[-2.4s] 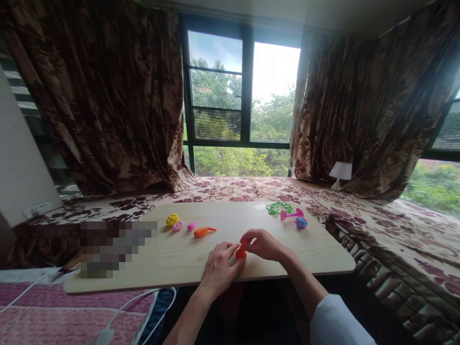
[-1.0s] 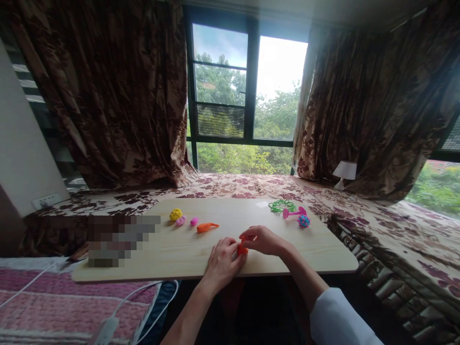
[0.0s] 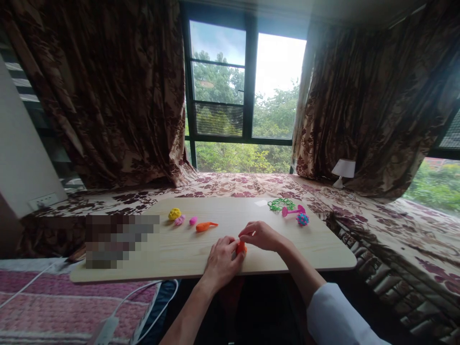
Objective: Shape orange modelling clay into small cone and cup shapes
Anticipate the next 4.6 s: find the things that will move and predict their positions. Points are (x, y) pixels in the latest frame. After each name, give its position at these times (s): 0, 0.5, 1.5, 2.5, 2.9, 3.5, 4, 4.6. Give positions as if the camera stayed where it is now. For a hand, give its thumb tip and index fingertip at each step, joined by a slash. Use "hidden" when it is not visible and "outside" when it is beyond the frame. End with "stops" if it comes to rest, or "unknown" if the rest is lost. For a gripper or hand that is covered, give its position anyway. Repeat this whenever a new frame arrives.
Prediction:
orange clay cone: (241, 247) (241, 246) (242, 244) (239, 239) (240, 239) (240, 239) (238, 237) (240, 242)
left hand: (244, 250)/(245, 248) (242, 248)/(245, 246) (244, 249)/(246, 244) (243, 244)/(242, 233) stops
right hand: (242, 238)/(239, 238) (243, 241)/(240, 240) (250, 245)/(244, 247) (248, 233)/(242, 238) (247, 234)/(241, 241) (249, 231)/(242, 242) stops

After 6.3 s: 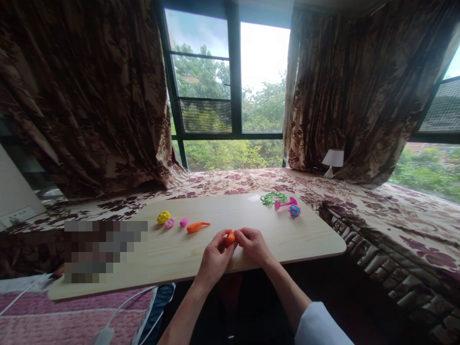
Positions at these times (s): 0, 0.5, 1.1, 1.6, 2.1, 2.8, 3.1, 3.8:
left hand: (236, 243)/(234, 231) (236, 243)/(234, 231) (236, 243)/(234, 232) (237, 243)/(233, 234) (232, 243)/(228, 243) (232, 244)/(229, 236) (228, 247)/(230, 241) (224, 247)/(229, 243)
right hand: (237, 233)/(233, 240) (240, 230)/(234, 242) (239, 231)/(235, 241) (237, 232)/(234, 241) (237, 233)/(233, 227) (233, 234)/(230, 233) (233, 233)/(228, 233) (235, 249)/(233, 248)

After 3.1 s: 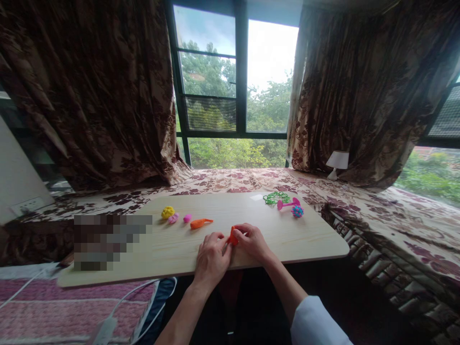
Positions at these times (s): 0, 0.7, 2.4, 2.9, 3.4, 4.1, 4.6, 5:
right hand: (236, 231)/(232, 231) (238, 246)/(236, 245) (247, 243)/(241, 242) (246, 243)/(241, 244) (246, 246)/(239, 243) (246, 246)/(240, 242) (246, 234)/(239, 233) (245, 229)/(238, 234)

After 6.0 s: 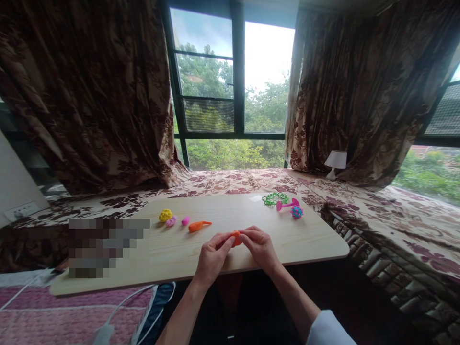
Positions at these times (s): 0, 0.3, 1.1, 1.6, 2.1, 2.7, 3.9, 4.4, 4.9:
left hand: (234, 239)/(238, 233) (235, 241)/(239, 234) (237, 241)/(239, 233) (235, 241)/(236, 236) (237, 242)/(238, 234) (237, 244)/(238, 236) (238, 243)/(238, 237) stops

